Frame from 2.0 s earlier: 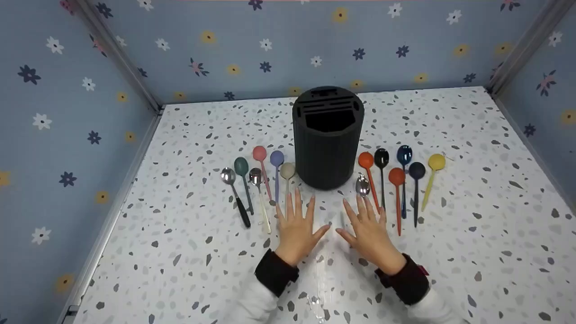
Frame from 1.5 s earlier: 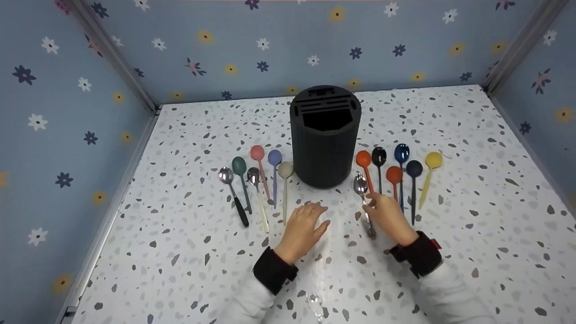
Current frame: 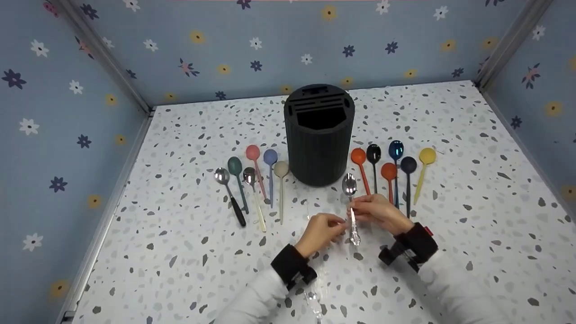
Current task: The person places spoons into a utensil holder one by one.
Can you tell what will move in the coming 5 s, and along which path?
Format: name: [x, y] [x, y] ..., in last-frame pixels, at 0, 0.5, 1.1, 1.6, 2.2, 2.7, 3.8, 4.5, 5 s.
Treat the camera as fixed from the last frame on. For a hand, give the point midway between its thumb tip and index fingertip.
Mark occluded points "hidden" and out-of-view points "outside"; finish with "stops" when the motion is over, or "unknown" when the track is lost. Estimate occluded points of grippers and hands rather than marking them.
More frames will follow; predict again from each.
silver metal spoon: [351, 206] [349, 199] [353, 186] [358, 155] [355, 95] [349, 75] [346, 89] [349, 104] [349, 104]
left hand: [342, 220] [345, 218] [345, 207] [346, 177] [341, 121] [336, 97] [333, 96] [329, 124] [336, 162]
right hand: [343, 201] [343, 192] [347, 181] [350, 148] [349, 91] [345, 66] [340, 84] [358, 108] [354, 146]

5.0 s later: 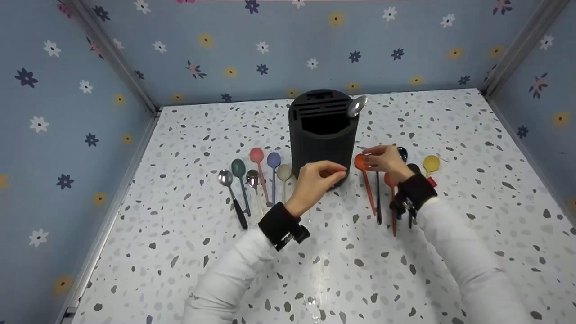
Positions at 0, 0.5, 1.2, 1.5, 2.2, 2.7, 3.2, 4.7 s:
bright orange spoon: [367, 183] [367, 183] [362, 191] [361, 193] [358, 194] [356, 191] [360, 178] [372, 97]
left hand: [339, 168] [337, 188] [336, 198] [335, 199] [342, 202] [346, 202] [349, 192] [355, 116]
right hand: [358, 151] [359, 168] [353, 181] [352, 184] [353, 183] [351, 179] [354, 167] [369, 86]

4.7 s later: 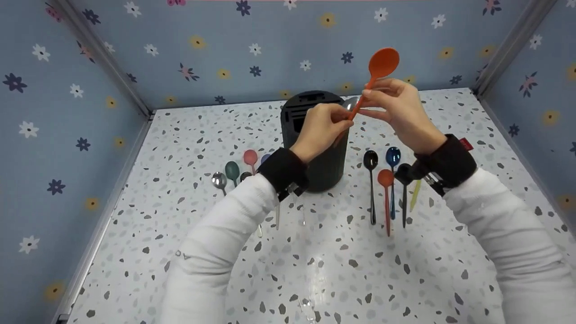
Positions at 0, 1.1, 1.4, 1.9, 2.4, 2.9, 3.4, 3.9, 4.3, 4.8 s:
bright orange spoon: [362, 98] [346, 93] [347, 93] [351, 97] [345, 111] stops
left hand: [346, 117] [333, 100] [334, 101] [337, 102] [329, 108] [343, 138] [342, 169] [337, 185] [334, 194] [334, 203]
right hand: [359, 87] [348, 76] [347, 77] [349, 85] [358, 98] [362, 124] [366, 151] [366, 164] [367, 168] [365, 172]

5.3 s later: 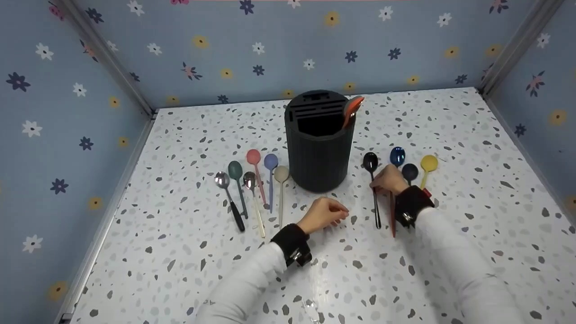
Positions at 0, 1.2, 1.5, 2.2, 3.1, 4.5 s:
glossy black spoon: [373, 188] [361, 196] [360, 196] [359, 193] [367, 169] [382, 100]
left hand: [341, 210] [346, 214] [347, 216] [346, 215] [350, 193] [353, 132]
right hand: [366, 181] [354, 188] [352, 189] [350, 185] [362, 160] [378, 97]

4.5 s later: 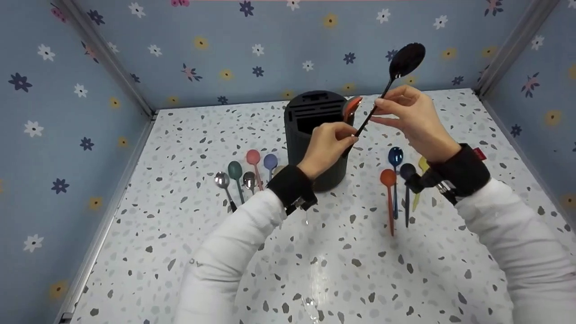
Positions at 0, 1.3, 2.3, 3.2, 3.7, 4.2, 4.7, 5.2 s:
glossy black spoon: [380, 100] [368, 86] [358, 105] [356, 99] stops
left hand: [352, 131] [342, 110] [342, 118] [338, 163] [332, 177] [326, 187] [327, 194] [334, 202]
right hand: [376, 97] [365, 79] [355, 104] [377, 151] [381, 170] [384, 180] [382, 185] [379, 188]

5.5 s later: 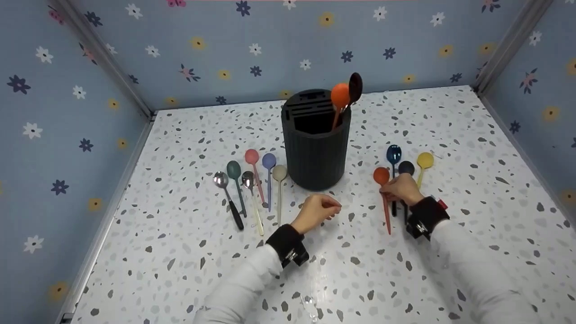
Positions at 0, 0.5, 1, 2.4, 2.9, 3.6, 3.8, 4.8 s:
dark red-orange spoon: [385, 199] [383, 197] [374, 197] [356, 191] [358, 169] [361, 143] [363, 130] [367, 87]
left hand: [334, 204] [335, 209] [339, 210] [346, 205] [346, 187] [347, 164] [347, 151] [345, 108]
right hand: [375, 186] [374, 183] [366, 182] [351, 175] [353, 155] [357, 128] [359, 115] [366, 74]

